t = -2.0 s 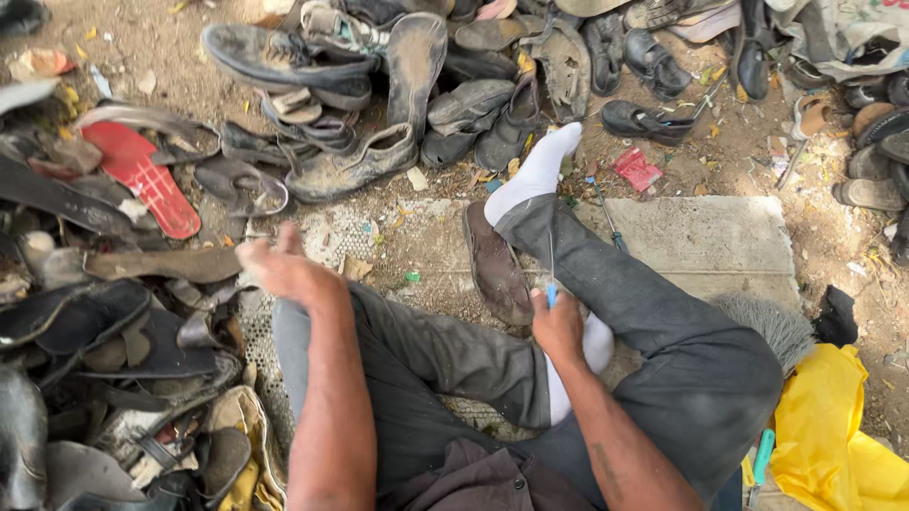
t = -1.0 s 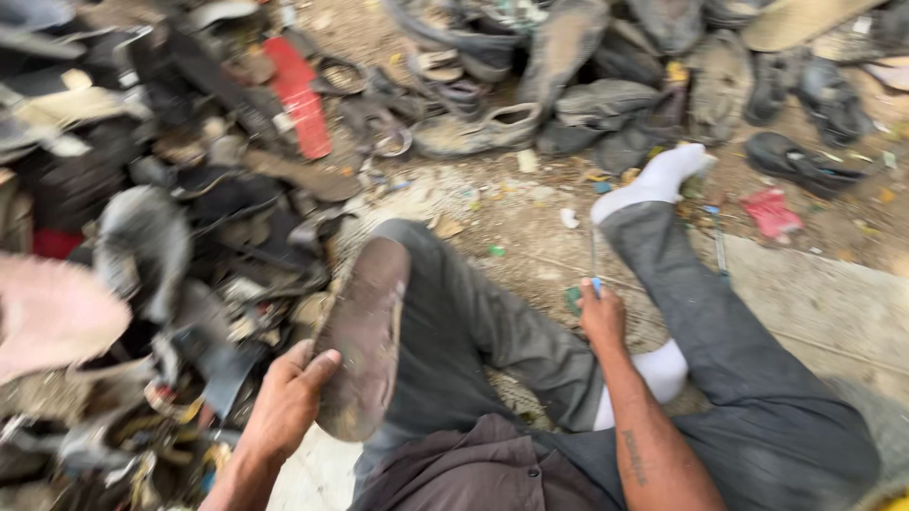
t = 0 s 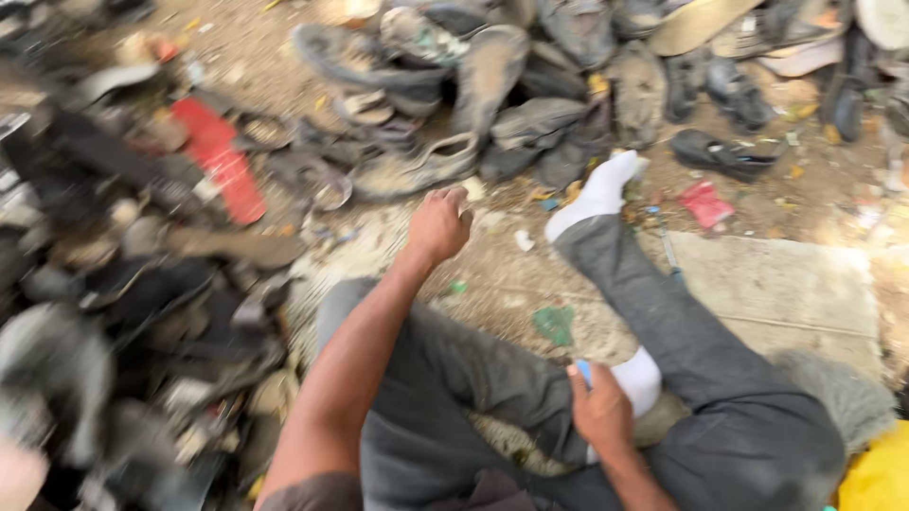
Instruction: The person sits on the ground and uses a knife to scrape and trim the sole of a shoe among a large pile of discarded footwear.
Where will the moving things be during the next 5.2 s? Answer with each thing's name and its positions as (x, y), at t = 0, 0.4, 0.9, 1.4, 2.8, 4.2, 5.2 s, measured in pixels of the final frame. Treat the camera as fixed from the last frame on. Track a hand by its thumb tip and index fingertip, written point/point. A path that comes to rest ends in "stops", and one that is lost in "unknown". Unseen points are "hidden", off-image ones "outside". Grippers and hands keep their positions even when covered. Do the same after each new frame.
dusty gray shoe: (415, 169) (410, 206) (489, 267) (512, 271) (517, 284) (516, 288) (521, 297)
blue-handled knife: (582, 369) (584, 357) (585, 355) (593, 376) (570, 353) (525, 322) (526, 333)
left hand: (469, 213)/(462, 194) (497, 188)/(474, 185) (500, 327)/(492, 285) (500, 314)/(498, 311) (510, 304)/(505, 302) (503, 320)/(511, 314) (534, 317)/(515, 321)
right hand: (570, 367)/(577, 367) (574, 359)/(582, 370) (578, 363)/(585, 368) (582, 385)/(591, 401) (571, 366)/(576, 367) (538, 342)/(542, 324) (529, 348)/(529, 350)

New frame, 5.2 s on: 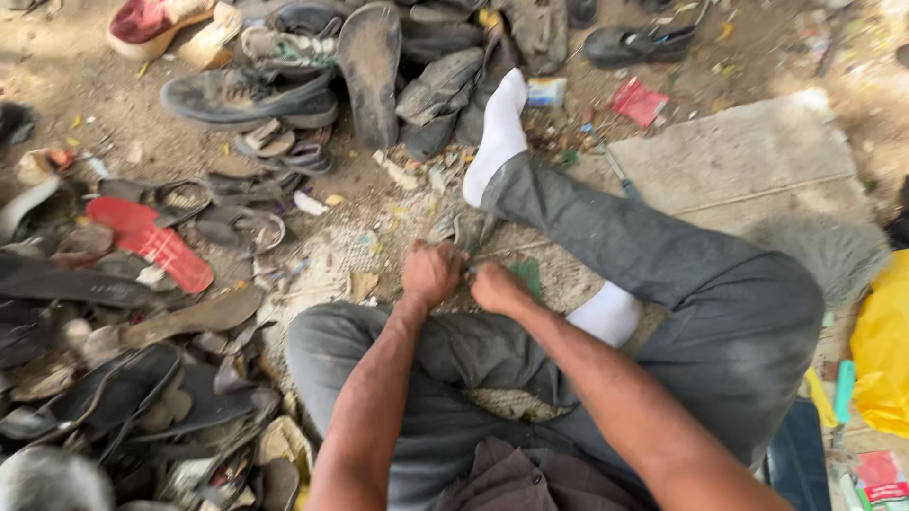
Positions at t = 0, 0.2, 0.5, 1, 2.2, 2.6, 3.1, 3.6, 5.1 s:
dusty gray shoe: (462, 238) (458, 239) (472, 239) (490, 221) (528, 223) (517, 224) (521, 230) (486, 234) (451, 255)
blue-handled knife: (472, 273) (482, 304) (482, 291) (507, 286) (548, 291) (524, 270) (517, 267) (516, 269) (494, 298)
left hand: (467, 256)/(453, 266) (470, 257)/(455, 269) (483, 256)/(466, 267) (509, 234)/(504, 248) (515, 211)/(525, 215) (518, 212)/(525, 218) (531, 229)/(529, 209) (504, 255)/(496, 247) (496, 233)/(485, 235)
right hand: (479, 285)/(481, 286) (482, 304)/(485, 309) (475, 299)/(481, 312) (499, 296)/(493, 310) (541, 298)/(532, 310) (511, 288)/(505, 294) (509, 269)/(502, 266) (520, 272)/(514, 280) (497, 314)/(501, 310)

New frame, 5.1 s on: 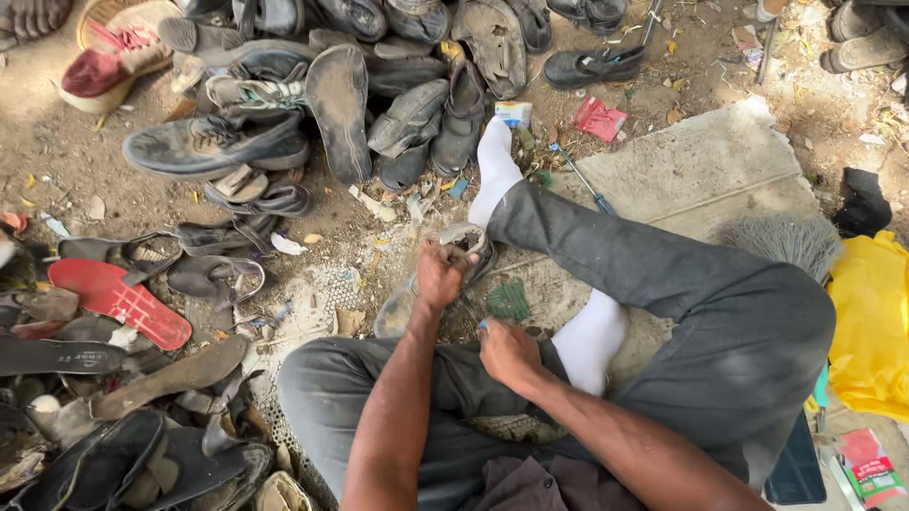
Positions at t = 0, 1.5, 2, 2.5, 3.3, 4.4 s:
dusty gray shoe: (432, 281) (457, 271) (453, 268) (448, 267) (455, 256) (448, 235)
blue-handled knife: (479, 321) (487, 274) (494, 311) (486, 343) (477, 367) (501, 295)
left hand: (475, 257)/(464, 258) (481, 245)/(454, 245) (473, 237)/(452, 255) (468, 233)/(449, 246) (484, 287)/(433, 241) (482, 247)/(420, 225)
right hand: (483, 336)/(486, 332) (487, 275)/(490, 278) (493, 317)/(501, 322) (488, 353)/(495, 357) (473, 374)/(478, 385) (500, 291)/(508, 295)

